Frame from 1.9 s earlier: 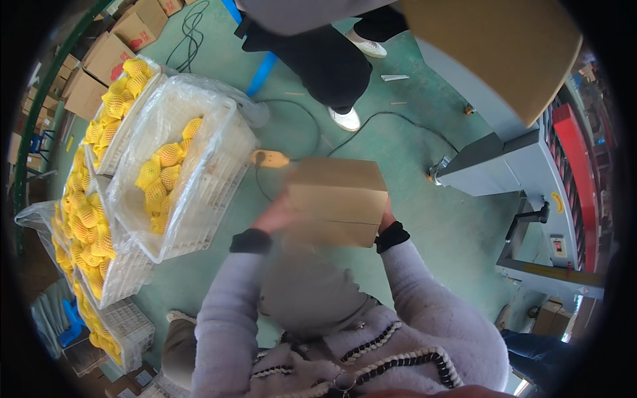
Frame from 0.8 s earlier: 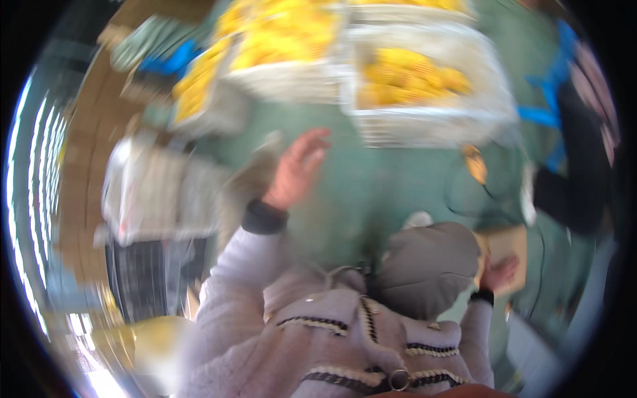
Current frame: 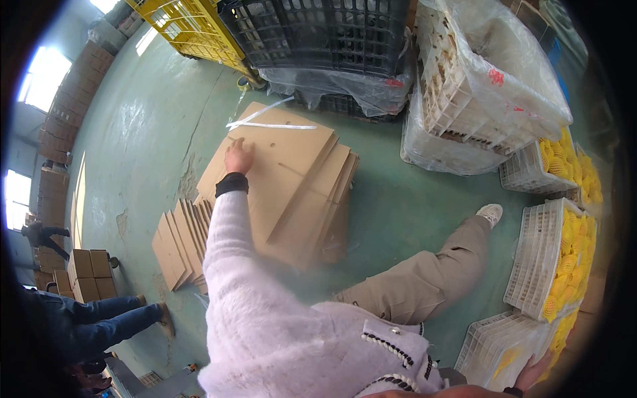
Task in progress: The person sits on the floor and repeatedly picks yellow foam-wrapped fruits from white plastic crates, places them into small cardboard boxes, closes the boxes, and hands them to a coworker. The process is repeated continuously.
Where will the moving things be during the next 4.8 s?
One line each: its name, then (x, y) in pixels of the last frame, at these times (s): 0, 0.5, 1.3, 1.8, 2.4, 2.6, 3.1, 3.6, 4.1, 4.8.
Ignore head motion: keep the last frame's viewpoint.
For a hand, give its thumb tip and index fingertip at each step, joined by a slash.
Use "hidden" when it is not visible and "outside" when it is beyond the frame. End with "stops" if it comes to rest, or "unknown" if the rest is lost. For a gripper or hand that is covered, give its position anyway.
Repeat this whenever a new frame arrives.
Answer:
small cardboard box: (274, 169) (266, 163) (534, 341) (474, 335) (459, 338) (483, 321) (474, 335) (476, 332) (466, 336) (444, 327)
left hand: (257, 144)/(247, 136) (309, 127)/(300, 130) unknown
right hand: (533, 358)/(548, 352) (505, 336)/(518, 320) (505, 376)/(525, 347) (470, 336)/(482, 330) (463, 356)/(479, 348) (472, 358)/(480, 353) (482, 351)/(480, 354) (463, 347)/(460, 353) (454, 335)/(471, 353) (442, 346)/(449, 343)

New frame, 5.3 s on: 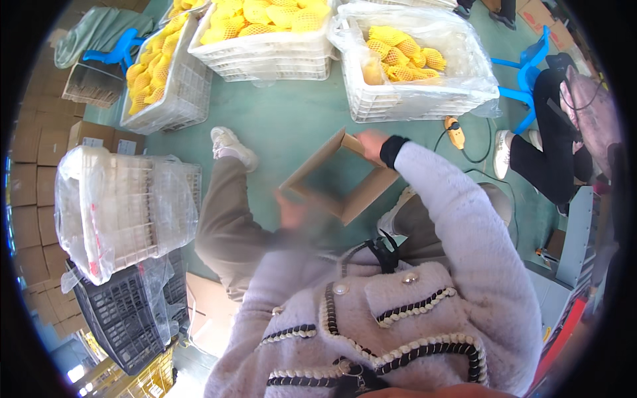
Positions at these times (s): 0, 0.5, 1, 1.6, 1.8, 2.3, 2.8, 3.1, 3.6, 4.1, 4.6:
small cardboard box: (338, 177) (347, 176) (334, 167) (307, 157) (346, 151) (313, 163) (326, 153) (325, 150) (324, 150) (326, 148) (319, 151)
pair of yellow foam-wrapped fruits: hidden hidden hidden hidden hidden hidden (387, 38) (387, 38) (389, 45) (374, 33) (311, 151)
left hand: (310, 195)/(288, 181) (310, 178)/(310, 158) (349, 191)/(337, 161) (267, 162)/(270, 157) (313, 174)/(317, 172) (284, 157)/(285, 156) (297, 164)/(293, 157) (294, 165)/(292, 155) (296, 166)/(295, 156) (302, 155)/(287, 144) (304, 157)/(288, 145)
right hand: (364, 153)/(358, 146) (397, 143)/(393, 137) (353, 134)/(359, 131) (341, 152)/(335, 148) (358, 142)/(353, 135) (280, 183)/(284, 177) (405, 55)/(403, 40) (383, 57)/(376, 40) (386, 59)/(382, 44) (385, 47)/(384, 22) (323, 160)/(329, 151)

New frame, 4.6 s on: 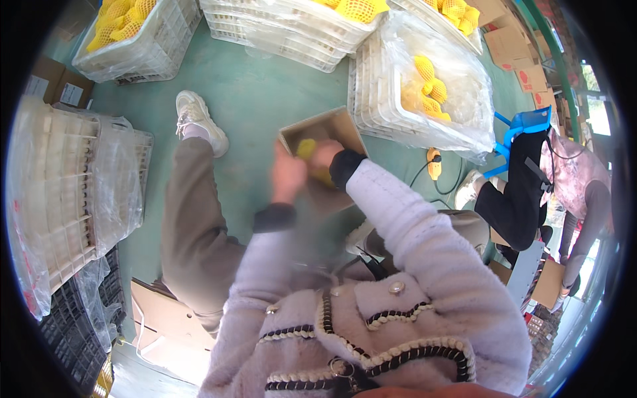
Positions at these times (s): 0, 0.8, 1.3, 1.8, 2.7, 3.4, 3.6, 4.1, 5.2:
small cardboard box: (323, 161) (327, 162) (343, 163) (336, 166) (338, 160) (338, 160) (338, 160) (338, 160) (333, 168)
pair of yellow foam-wrapped fruits: (315, 159) (327, 143) (340, 168) stops
yellow foam-wrapped fruit: hidden hidden hidden hidden hidden (499, 86) (418, 148) (327, 140) (358, 164)
yellow foam-wrapped fruit: hidden hidden hidden hidden (445, 83) (507, 104) (431, 182) hidden (357, 186)
left hand: (296, 159)/(277, 138) (300, 158)/(291, 136) (315, 153)/(299, 130) (309, 158)/(294, 134) (415, 68)/(420, 48) (457, 95)/(452, 57) (364, 162)/(374, 134) (317, 153)/(314, 140) (299, 172)/(290, 166)
right hand: (311, 166)/(318, 155) (312, 159)/(311, 149) (352, 150)/(349, 145) (403, 106)/(408, 88) (427, 83)/(426, 76) (498, 103)/(481, 81) (427, 195)/(398, 162) (316, 193)/(310, 181) (377, 181)/(356, 179)

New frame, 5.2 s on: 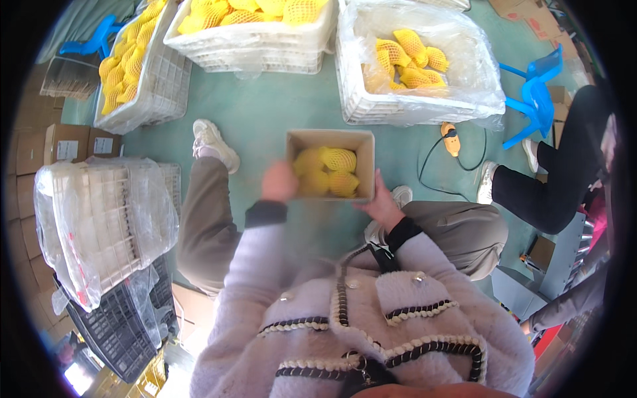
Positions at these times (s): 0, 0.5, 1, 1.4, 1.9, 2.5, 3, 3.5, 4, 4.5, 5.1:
small cardboard box: (330, 165) (334, 190) (331, 187) (347, 186) (333, 176) (334, 187) (332, 184) (337, 181) (472, 198) (488, 190) (488, 190)
small cardboard box: hidden hidden hidden hidden hidden hidden hidden hidden hidden (212, 360) (223, 317)
left hand: (295, 176)/(288, 171) (313, 199)/(297, 186) (304, 186)/(294, 179) (275, 188)/(267, 176) (332, 185)/(332, 165) (320, 198)/(286, 188) (313, 195)/(286, 190) (289, 179)/(303, 175) (452, 192)/(450, 193) (309, 207)/(305, 178) (227, 343)/(230, 348)
right hand: (377, 170)/(360, 171) (356, 180)/(358, 157) (360, 175)/(359, 154) (403, 149)/(401, 141) (362, 149)/(363, 141) (347, 146)/(353, 155) (342, 143)/(350, 150) (364, 146)/(366, 158) (496, 192)/(497, 206) (440, 130)/(445, 129) (329, 168)/(327, 161)

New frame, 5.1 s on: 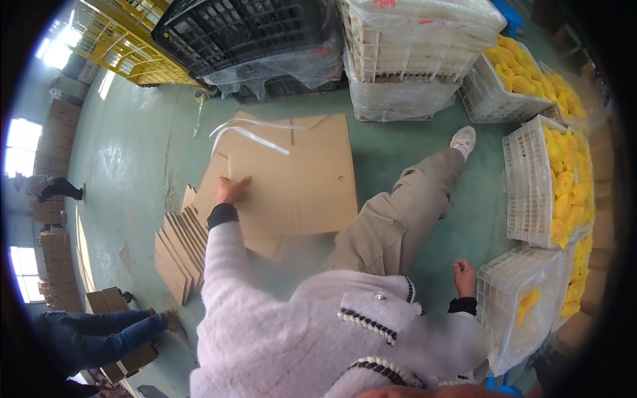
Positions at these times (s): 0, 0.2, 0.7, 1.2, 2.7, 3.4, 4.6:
small cardboard box: (289, 177) (289, 177) (548, 278) (502, 282) (491, 290) (484, 302) (470, 274)
left hand: (244, 179)/(232, 181) (242, 171)/(239, 170) (455, 239)/(464, 235) (492, 275)/(488, 260) (482, 263)/(506, 249) (450, 259)/(466, 249) (457, 239)/(460, 232)
right hand: (456, 266)/(458, 262) (476, 242)/(477, 237) (548, 295)/(544, 260) (481, 280)/(486, 273) (500, 301)/(512, 287) (487, 314)/(504, 327) (464, 294)/(472, 290)

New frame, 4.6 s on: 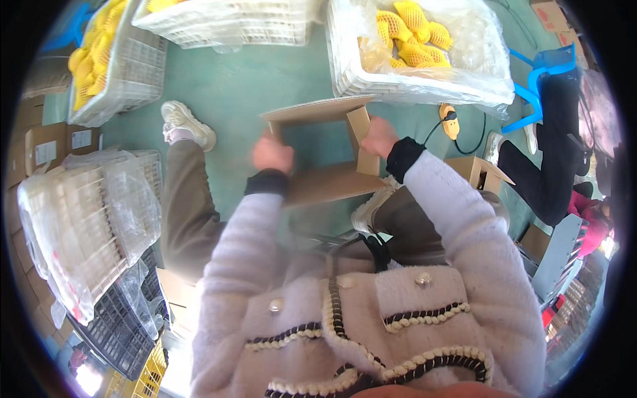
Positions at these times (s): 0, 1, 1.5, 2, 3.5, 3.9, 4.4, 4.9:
small cardboard box: (323, 151) (304, 140) (304, 137) (265, 153) (309, 159) (315, 157) (308, 157) (304, 153)
yellow foam-wrapped fruit: hidden hidden hidden hidden (391, 22) (386, 21) (293, 148) (291, 140)
left hand: (280, 151)/(274, 142) (299, 136)/(283, 111) (313, 117)/(301, 90) (220, 141)/(208, 128) (280, 156)/(255, 139) (283, 161)/(260, 133) (281, 157)/(258, 133) (279, 154)/(258, 129)
right hand: (361, 143)/(362, 124) (312, 141)/(332, 107) (316, 128)/(329, 98) (314, 154)/(329, 142) (400, 38)/(396, 12) (391, 32)/(388, 12) (291, 153)/(294, 135) (292, 145)/(297, 122)

